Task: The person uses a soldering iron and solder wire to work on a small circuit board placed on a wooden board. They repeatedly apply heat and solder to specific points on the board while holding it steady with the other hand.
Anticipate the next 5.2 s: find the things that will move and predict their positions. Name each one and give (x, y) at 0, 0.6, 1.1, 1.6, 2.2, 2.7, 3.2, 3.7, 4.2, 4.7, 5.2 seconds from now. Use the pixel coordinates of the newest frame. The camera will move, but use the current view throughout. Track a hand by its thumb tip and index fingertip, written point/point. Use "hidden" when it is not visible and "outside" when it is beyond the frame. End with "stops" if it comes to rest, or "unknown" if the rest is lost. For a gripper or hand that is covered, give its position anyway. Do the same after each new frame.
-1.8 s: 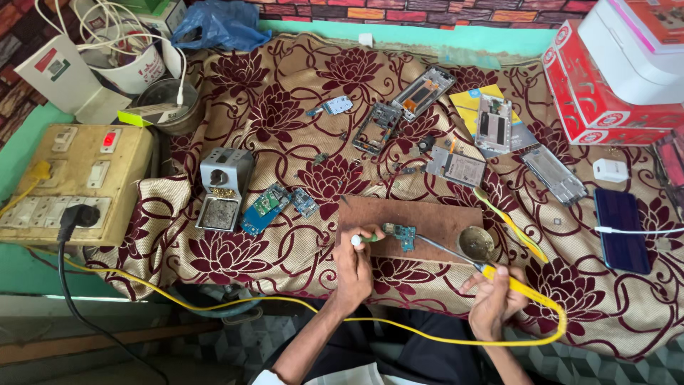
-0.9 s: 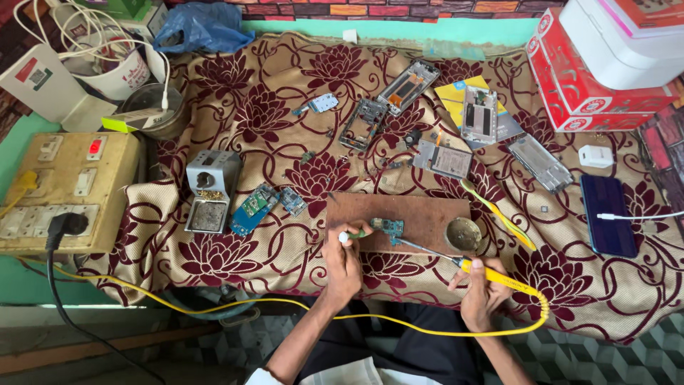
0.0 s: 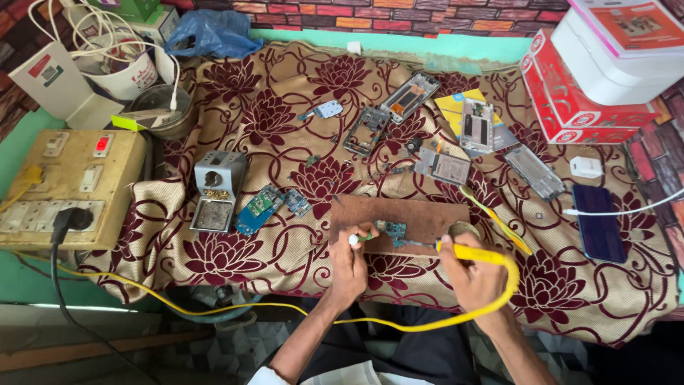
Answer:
yellow soldering iron: (451, 249) (514, 269) (520, 282) (528, 267) (474, 291) (475, 277) (475, 277) (467, 273) (466, 294) (468, 286) (471, 274)
green screwdriver with white cap: (364, 237) (362, 233) (361, 231) (362, 230) (369, 223) (369, 247) (382, 253) (373, 233) (358, 236) (369, 240) (357, 239)
small blue circuit board: (394, 231) (398, 227) (398, 227) (398, 227) (398, 227) (416, 230) (413, 229) (399, 233) stops
left hand: (360, 235)/(364, 233) (355, 232)/(362, 232) (352, 230)/(360, 230) (353, 229)/(359, 227) (359, 227)/(368, 221) (360, 247)/(370, 242) (372, 252)/(384, 250) (362, 236)/(373, 230) (346, 234)/(359, 231) (358, 242)/(369, 235) (346, 238)/(358, 235)
right hand: (445, 241)/(453, 257) (519, 264)/(518, 268) (524, 277)/(522, 277) (533, 259)/(532, 265) (480, 292)/(477, 285) (476, 280)/(478, 271) (475, 278)/(474, 270) (468, 279)/(472, 267) (474, 292)/(465, 286) (476, 286)/(468, 280) (477, 278)/(473, 270)

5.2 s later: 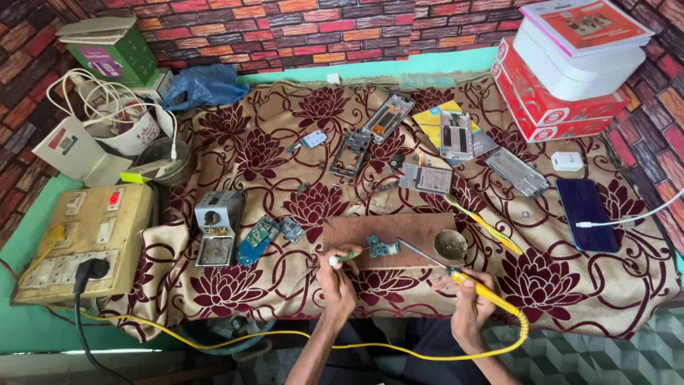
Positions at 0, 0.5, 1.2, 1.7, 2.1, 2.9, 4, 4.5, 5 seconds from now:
right hand: (467, 283)/(463, 275) (467, 278)/(455, 270) (466, 278)/(458, 275) (478, 276)/(467, 275) (476, 277)/(465, 276) (474, 276)/(464, 274) (456, 272)/(455, 277) (467, 270)/(465, 279) (453, 269)/(455, 279)

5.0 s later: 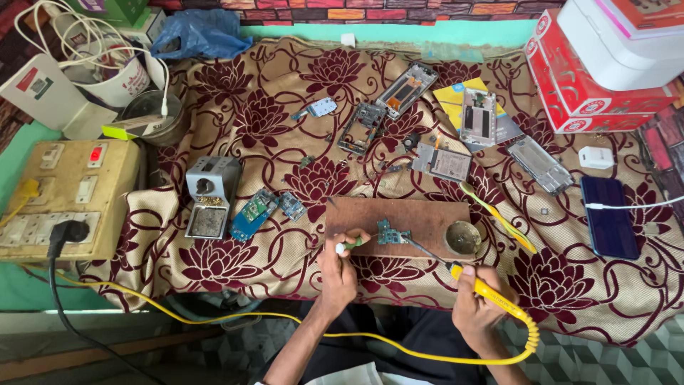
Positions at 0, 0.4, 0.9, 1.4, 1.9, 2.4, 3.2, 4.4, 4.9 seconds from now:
yellow soldering iron: (465, 276) (469, 273) (562, 274) (543, 275) (539, 273) (468, 279) (467, 277) (472, 276) (464, 282)
green screwdriver with white cap: (352, 244) (353, 243) (351, 241) (350, 242) (350, 240) (339, 235) (345, 236) (346, 239) (347, 241)
left hand: (341, 252)/(350, 238) (341, 255)/(350, 241) (341, 250)/(349, 235) (341, 250)/(348, 235) (340, 246)/(347, 234) (328, 234)/(339, 232) (333, 237)/(341, 231) (338, 240)/(343, 234) (341, 241)/(345, 236)
right hand: (466, 268)/(466, 277) (473, 266)/(472, 273) (572, 265)/(561, 276) (555, 261)/(542, 276) (554, 263)/(542, 274) (476, 282)/(473, 268) (475, 277)/(469, 274) (483, 273)/(475, 272) (470, 277)/(468, 276)

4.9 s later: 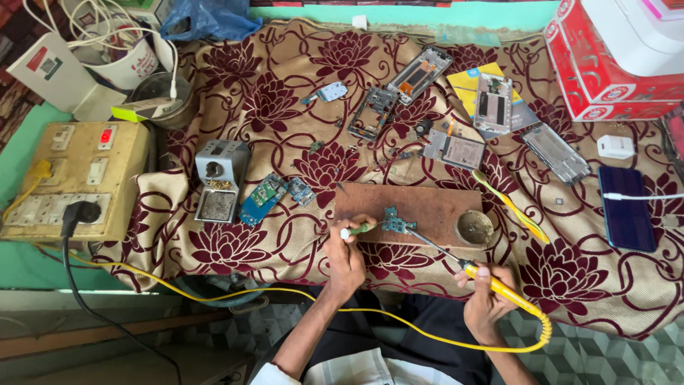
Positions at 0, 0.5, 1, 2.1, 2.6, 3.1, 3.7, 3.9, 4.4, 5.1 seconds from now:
yellow soldering iron: (476, 274) (476, 271) (475, 264) (470, 269) (473, 264) (472, 267) (482, 260) (494, 265) stops
right hand: (482, 269)/(480, 268) (481, 262)/(481, 271) (479, 251)/(480, 262) (475, 260)/(480, 268) (474, 253)/(476, 262) (473, 260)/(477, 266) (489, 255)/(487, 261) (508, 257)/(501, 262) (509, 256)/(502, 264) (502, 250)/(500, 261)

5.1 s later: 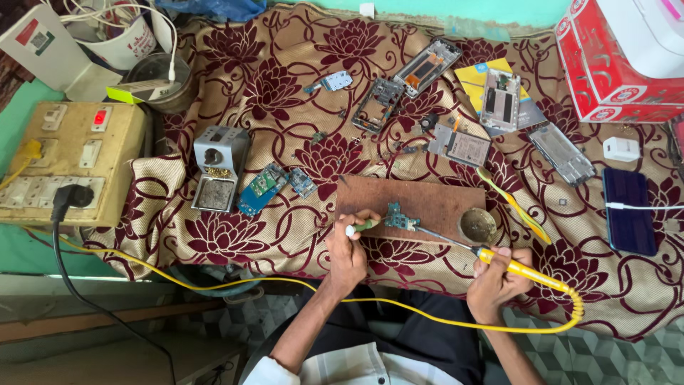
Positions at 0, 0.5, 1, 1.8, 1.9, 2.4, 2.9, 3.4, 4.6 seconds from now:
yellow soldering iron: (492, 259) (487, 256) (485, 252) (470, 244) (471, 244) (560, 269) (558, 258) (556, 257) (469, 259)
right hand: (502, 246)/(498, 258) (493, 242)/(491, 256) (489, 241)/(490, 254) (462, 233)/(473, 255) (465, 234)/(474, 255) (586, 261)/(570, 270) (577, 248)/(566, 258) (573, 248)/(562, 251) (477, 262)/(471, 253)

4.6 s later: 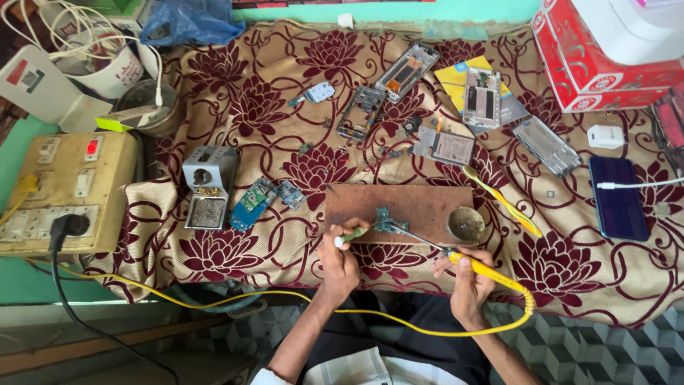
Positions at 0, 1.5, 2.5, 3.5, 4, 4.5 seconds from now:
yellow soldering iron: (458, 259) (456, 254) (456, 252) (455, 251) (452, 240) (447, 231)
right hand: (466, 262)/(461, 253) (462, 255)/(457, 248) (461, 254)/(456, 246) (457, 251)/(456, 251) (448, 235)/(449, 239) (447, 225)/(447, 230)

